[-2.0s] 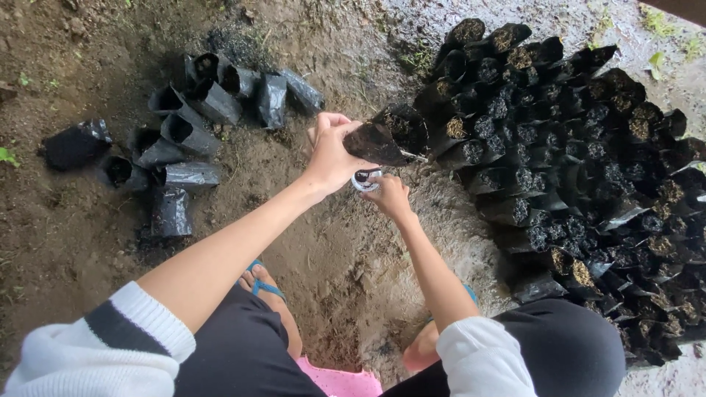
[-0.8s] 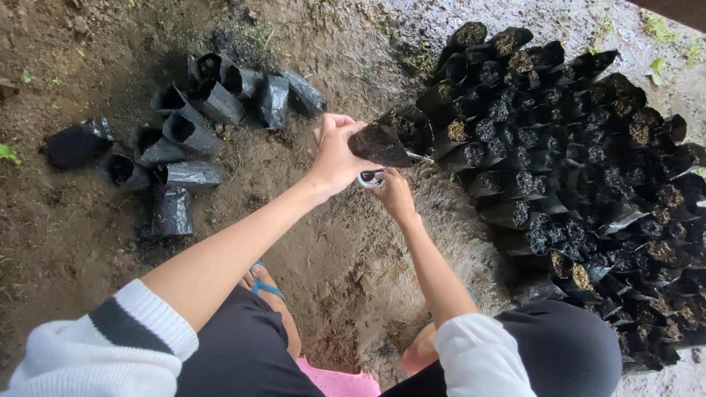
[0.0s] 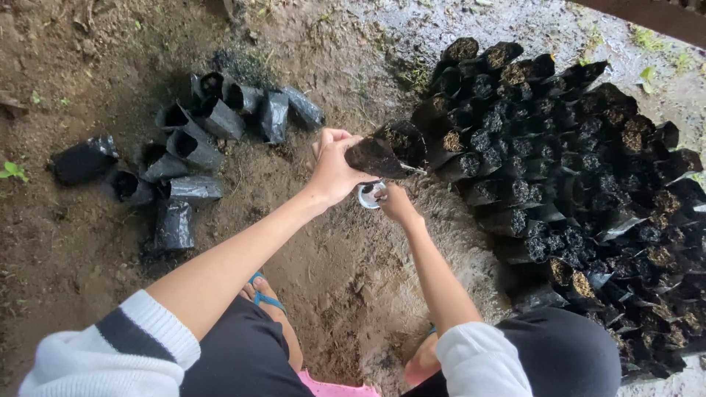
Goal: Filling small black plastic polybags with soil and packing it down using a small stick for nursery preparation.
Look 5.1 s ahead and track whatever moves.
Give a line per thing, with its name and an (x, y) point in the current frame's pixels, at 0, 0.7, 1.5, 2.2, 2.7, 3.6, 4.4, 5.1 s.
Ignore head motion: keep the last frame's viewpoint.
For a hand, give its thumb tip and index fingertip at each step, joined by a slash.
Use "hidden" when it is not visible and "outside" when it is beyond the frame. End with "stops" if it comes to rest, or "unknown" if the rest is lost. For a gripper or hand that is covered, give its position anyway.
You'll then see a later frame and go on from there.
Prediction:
soil-filled black polybag: (386, 151) (384, 148) (379, 148) (379, 148) (388, 153) (384, 158) (397, 186) (410, 165)
small thin stick: (413, 169) (407, 166) (402, 165) (401, 166) (412, 168) hidden (403, 213) (434, 195)
left hand: (378, 182)/(366, 149) (377, 181)/(363, 145) (372, 179)/(360, 145) (375, 183)/(361, 146) (387, 190)/(373, 153) (383, 194)/(372, 160) (387, 186)/(388, 166) (408, 183)/(383, 163)
right hand: (379, 203)/(375, 198) (373, 202)/(372, 200) (377, 192)/(376, 191) (413, 117)/(414, 118) (413, 155)/(426, 153) (420, 176)/(427, 175) (530, 111)/(517, 138) (515, 112)/(503, 138)

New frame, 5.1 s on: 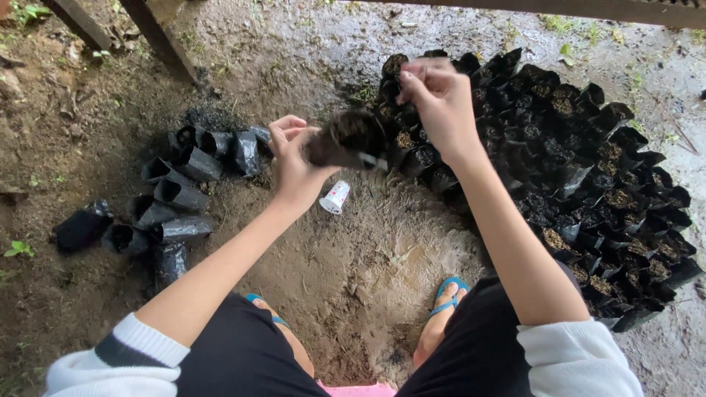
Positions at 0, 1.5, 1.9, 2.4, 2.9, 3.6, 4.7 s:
soil-filled black polybag: (346, 141) (316, 129) (318, 135) (326, 140) (329, 139) (329, 140) (334, 150)
small white plastic cup: (334, 197) (332, 187) (345, 187) (343, 188) (344, 188) (344, 188) hidden
small thin stick: (372, 161) (339, 137) (343, 145) (350, 152) (354, 150) (353, 151) (357, 160)
left hand: (349, 155)/(325, 145) (318, 156)/(301, 138) (317, 161)/(301, 141) (327, 162)/(311, 144) (327, 159)/(314, 144) (328, 158)/(315, 143) (332, 167)/(319, 147)
right hand: (403, 78)/(400, 98) (341, 188)/(348, 189) (355, 183)/(362, 181) (349, 200)/(350, 184) (337, 199)/(349, 188) (341, 196)/(353, 188) (324, 177)/(340, 183)

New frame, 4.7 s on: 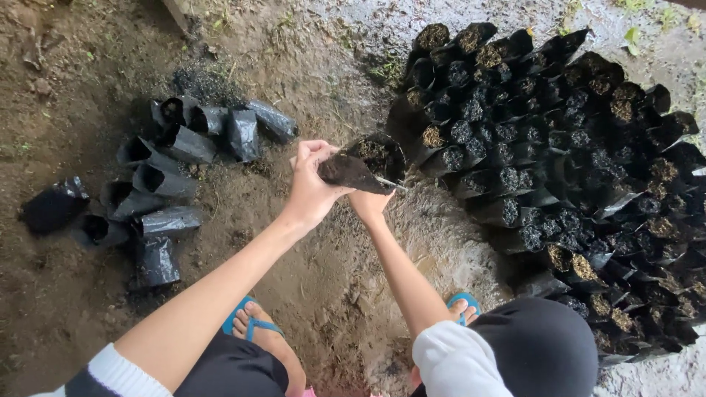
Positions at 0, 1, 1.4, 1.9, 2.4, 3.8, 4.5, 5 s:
soil-filled black polybag: (362, 167) (355, 168) (355, 168) (348, 155) (349, 147) (392, 204) (398, 211) (399, 208)
small white plastic cup: hidden hidden hidden (360, 191) (365, 211) stops
small thin stick: (389, 183) (382, 184) (382, 185) (375, 168) (380, 157) hidden (415, 230) (416, 227)
left hand: (358, 189)/(344, 161) (353, 193)/(338, 166) (354, 195)/(338, 165) (348, 190)/(332, 159) (353, 188)/(327, 160) (395, 245)/(385, 205) (398, 251)/(389, 215) (398, 249)/(389, 210)
right hand: (343, 183)/(360, 188) (344, 190)/(351, 191) (347, 195)/(351, 188) (354, 190)/(383, 171) (446, 86)/(421, 105) (424, 241)/(430, 228) (435, 242)/(440, 220) (437, 230)/(440, 218)

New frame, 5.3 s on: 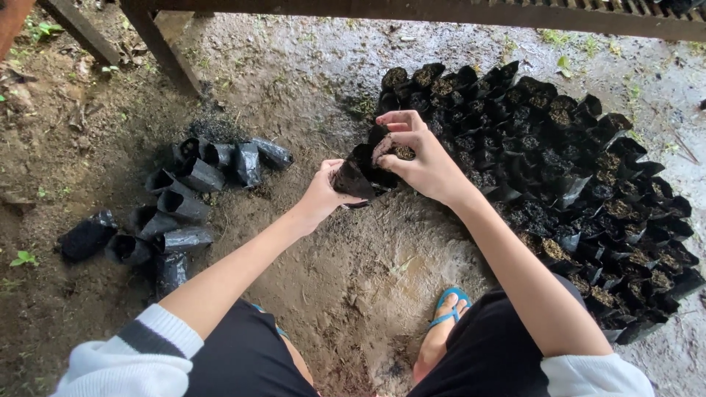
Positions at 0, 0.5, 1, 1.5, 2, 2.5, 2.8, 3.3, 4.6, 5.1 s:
soil-filled black polybag: (363, 174) (358, 172) (358, 162) (351, 168) (351, 173) (352, 176) (350, 178) (348, 178) (354, 168) (359, 180)
small thin stick: (382, 187) (377, 186) (366, 170) (357, 172) (347, 166) (342, 170) (338, 171) (334, 167) (379, 182) (390, 198)
left hand: (368, 206)/(359, 179) (363, 203)/(356, 174) (361, 198)/(354, 178) (364, 201)/(359, 178) (357, 205)/(365, 176) (351, 206)/(363, 178) (339, 211)/(350, 185) (347, 212)/(365, 181) (350, 190)/(334, 167) (351, 190)/(338, 172)
right hand: (379, 161)/(378, 159) (371, 159)/(372, 153) (398, 124)/(366, 134) (420, 111)/(381, 121) (429, 104)/(372, 106) (419, 104)/(358, 107) (440, 102)/(373, 132) (400, 174)/(363, 151) (402, 128)/(380, 165) (412, 118)/(390, 158)

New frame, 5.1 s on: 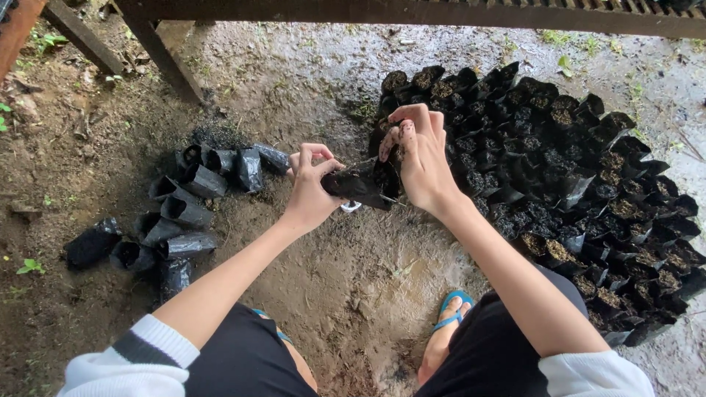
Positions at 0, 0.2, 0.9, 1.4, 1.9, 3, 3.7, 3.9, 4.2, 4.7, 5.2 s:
soil-filled black polybag: (361, 183) (361, 182) (354, 169) (345, 155) (337, 151) (347, 166) (360, 189) (359, 187) (351, 176) (344, 171) (342, 167)
small thin stick: (392, 201) (392, 199) (382, 179) (362, 162) (357, 157) (388, 131) (378, 144) (377, 143) (369, 156) (358, 161) (362, 152)
left hand: (353, 194)/(339, 176) (352, 194)/(340, 175) (353, 196)/(335, 175) (352, 188)/(336, 171) (343, 182)/(323, 165) (349, 192)/(336, 168) (357, 218)/(349, 193) (357, 214)/(350, 190) (354, 203)/(341, 181) (350, 197)/(332, 178) (346, 194)/(330, 175)
right hand: (412, 122)/(391, 162) (419, 116)/(392, 156) (415, 118)/(380, 144) (412, 118)/(374, 128) (365, 157)/(383, 155) (404, 116)/(410, 114) (399, 126)/(391, 124) (396, 128)/(390, 126) (391, 135)/(390, 131) (360, 160)/(366, 158) (381, 139)/(384, 140)

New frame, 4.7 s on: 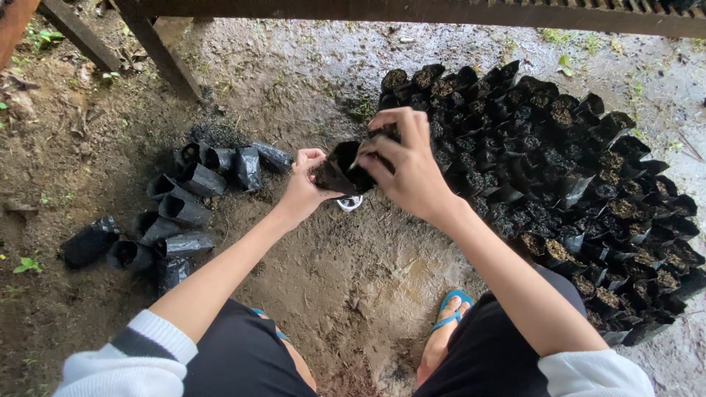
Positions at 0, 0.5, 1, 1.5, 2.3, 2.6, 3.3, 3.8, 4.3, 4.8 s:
small thin stick: (359, 160) (363, 151) (377, 158) (384, 156) (375, 152) (365, 162) (367, 156) (364, 157) (358, 167) (353, 169)
left hand: (350, 196)/(332, 177) (346, 193)/(330, 174) (348, 200)/(333, 179) (350, 204)/(339, 179) (353, 208)/(343, 184) (354, 201)/(347, 178) (352, 202)/(347, 178) (352, 203)/(347, 178) (348, 201)/(341, 182) (348, 196)/(339, 181)
right hand: (361, 160)/(366, 157) (382, 138)/(385, 139) (380, 147)/(385, 142) (386, 139)/(391, 144) (396, 121)/(402, 131) (377, 135)/(388, 139) (382, 133)/(393, 136) (373, 143)/(382, 142) (368, 146)/(375, 149) (363, 161)/(373, 162)

